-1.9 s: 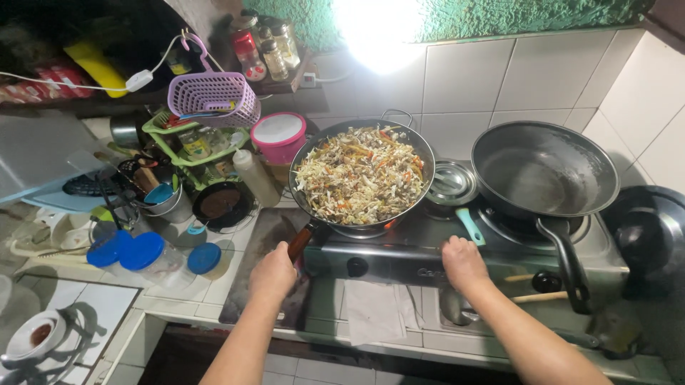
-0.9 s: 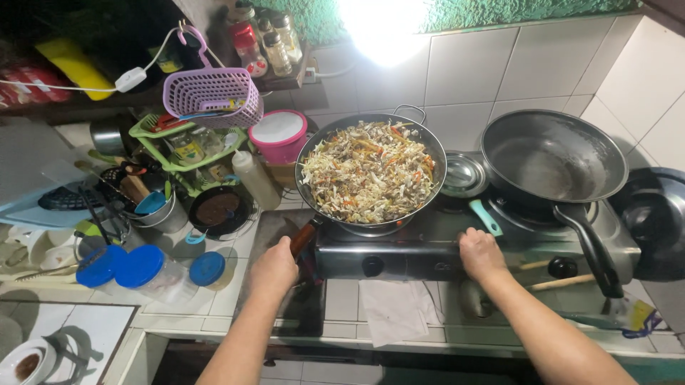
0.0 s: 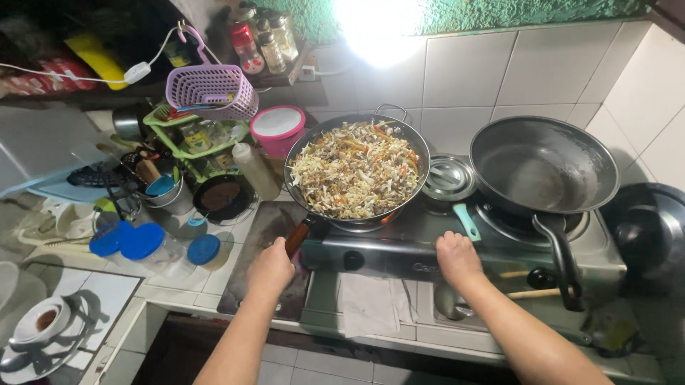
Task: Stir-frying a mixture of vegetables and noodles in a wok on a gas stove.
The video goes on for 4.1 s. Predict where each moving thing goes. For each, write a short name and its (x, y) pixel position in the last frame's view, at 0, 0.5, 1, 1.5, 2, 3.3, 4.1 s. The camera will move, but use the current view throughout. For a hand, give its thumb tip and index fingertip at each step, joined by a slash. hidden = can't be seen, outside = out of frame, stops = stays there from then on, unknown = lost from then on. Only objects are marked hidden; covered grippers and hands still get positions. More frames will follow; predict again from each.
wooden-handled wok of stir-fry: (356, 169) (355, 170) (355, 169) (348, 170) (347, 173) (349, 171) (329, 169)
black ladle with metal handle: (497, 314) (497, 314) (497, 314) (497, 314) (498, 316) (449, 230) (416, 204)
right hand: (447, 251)/(443, 249) (443, 251)/(440, 248) (445, 252)/(442, 250) (488, 293)/(493, 288) (549, 329)/(540, 322) (466, 284)/(468, 281) (422, 255)/(429, 247)

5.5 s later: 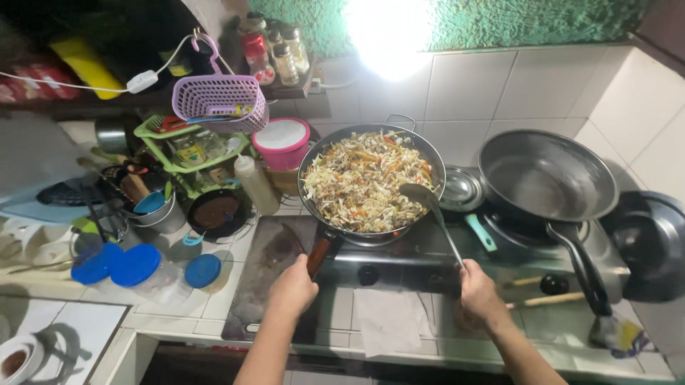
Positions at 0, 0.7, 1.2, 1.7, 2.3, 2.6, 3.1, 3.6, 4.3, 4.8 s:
black ladle with metal handle: (441, 222) (442, 216) (441, 214) (443, 219) (443, 250) (466, 277) (505, 383) outside outside outside
left hand: (309, 283)/(305, 266) (322, 293)/(314, 270) (322, 292)/(315, 273) (316, 292)/(309, 275) (317, 306)/(306, 296) (297, 342)/(285, 333) outside outside outside outside
right hand: (462, 268)/(459, 264) (471, 260)/(464, 258) (469, 257)/(462, 256) (462, 263)/(459, 259) (458, 305)/(455, 301) (490, 342)/(486, 326) outside outside outside outside

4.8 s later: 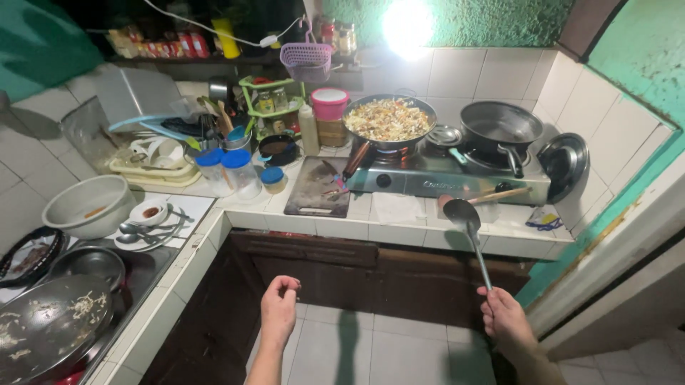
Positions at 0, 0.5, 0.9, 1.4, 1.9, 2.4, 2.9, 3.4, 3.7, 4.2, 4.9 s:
black ladle with metal handle: (474, 238) (493, 234) (492, 233) (475, 232) (441, 238) (449, 244) (473, 220) (493, 202) (478, 200) (452, 194) (470, 159)
left hand: (293, 285)/(297, 285) (320, 287)/(323, 288) (325, 290)/(328, 293) (299, 291)/(302, 292) (263, 290)/(267, 293) (283, 270)/(286, 273) (334, 246)/(336, 248) (365, 237)/(362, 234) (357, 242)/(355, 239) (330, 222)/(331, 223) (358, 165)/(347, 159)
right hand: (490, 293)/(481, 293) (509, 286)/(498, 286) (510, 283)/(500, 282) (488, 282)/(480, 282) (453, 286)/(448, 286) (461, 291)/(455, 290) (491, 260)/(485, 262) (511, 237)/(503, 239) (497, 236)/(489, 237) (470, 223)/(462, 226) (481, 183)/(479, 190)

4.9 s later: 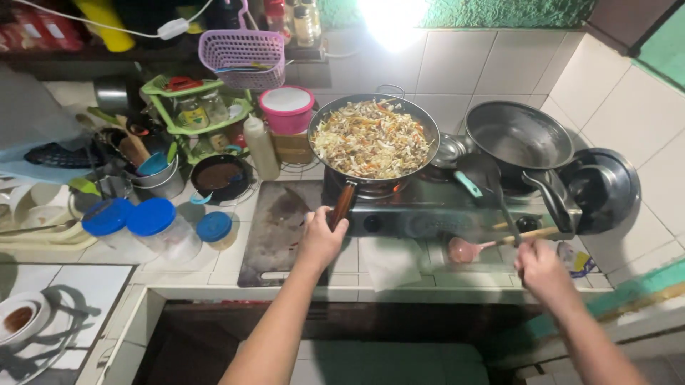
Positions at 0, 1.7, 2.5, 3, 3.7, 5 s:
black ladle with metal handle: (503, 203) (399, 113) (451, 117) (428, 132) (409, 121) (415, 174)
left hand: (345, 221)/(327, 208) (357, 218)/(340, 198) (360, 229)/(354, 209) (380, 226)/(370, 209) (381, 225)/(370, 209) (368, 234)/(361, 217)
right hand: (524, 244)/(518, 249) (452, 112)/(442, 109) (478, 140)/(477, 139) (442, 127)/(442, 128) (437, 128)/(430, 130) (456, 194)/(444, 182)

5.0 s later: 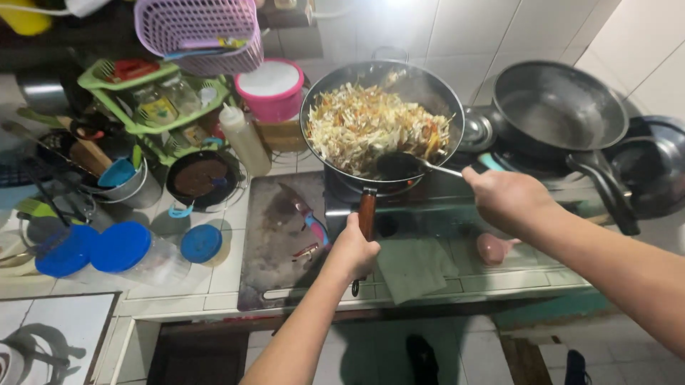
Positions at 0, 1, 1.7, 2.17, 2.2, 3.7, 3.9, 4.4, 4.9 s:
black ladle with metal handle: (430, 167) (426, 72) (398, 71) (404, 78) (406, 79) (451, 103) (441, 52) (390, 72) (409, 81)
left hand: (373, 244)/(363, 220) (284, 208)/(275, 194) (294, 215)/(289, 205) (299, 217)/(292, 207) (299, 216)/(293, 206) (286, 208)/(286, 187) (271, 193)/(276, 180) (267, 182)/(272, 173) (262, 184)/(267, 176)
right hand: (485, 195)/(468, 177) (492, 92)/(472, 76) (420, 76)/(415, 77) (460, 65)/(460, 49) (469, 67)/(459, 56) (535, 114)/(502, 101) (501, 67)/(483, 53) (400, 59)/(396, 63) (478, 47)/(447, 47)

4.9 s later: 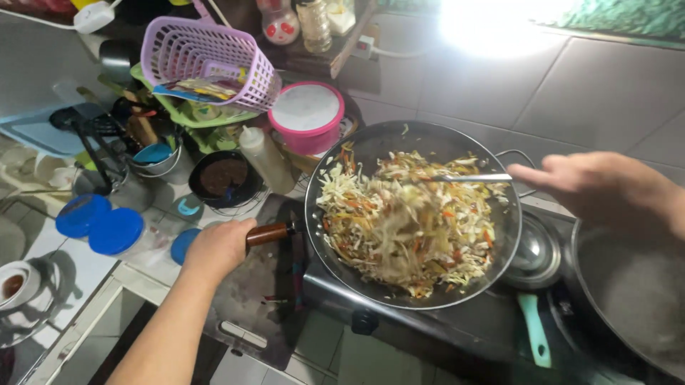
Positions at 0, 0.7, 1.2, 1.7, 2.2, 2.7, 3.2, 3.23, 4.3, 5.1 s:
wooden-handled wok of stir-fry: (413, 214) (409, 210) (406, 207) (389, 225) (379, 229) (378, 231) (373, 233) (375, 233) (397, 220) (384, 223)
black ladle with metal handle: (449, 179) (459, 169) (433, 162) (415, 237) (415, 308) (405, 291) (359, 265) (352, 265) (455, 229) (432, 235)
left hand: (241, 239)/(251, 230) (243, 255)/(254, 245) (249, 277)/(257, 265) (263, 308)/(261, 291) (276, 320)/(282, 290) (271, 333)/(287, 301) (316, 368)/(315, 335) (320, 371)/(318, 339) outside/(379, 353) (282, 347)/(299, 310)
right hand: (557, 172)/(513, 158) (493, 171)/(485, 172) (481, 170)/(468, 170) (488, 310)/(472, 269) outside/(462, 357) (448, 360)/(443, 318) (397, 328)/(394, 301) (385, 320)/(382, 294) (489, 223)/(493, 223) (447, 293)/(453, 283)

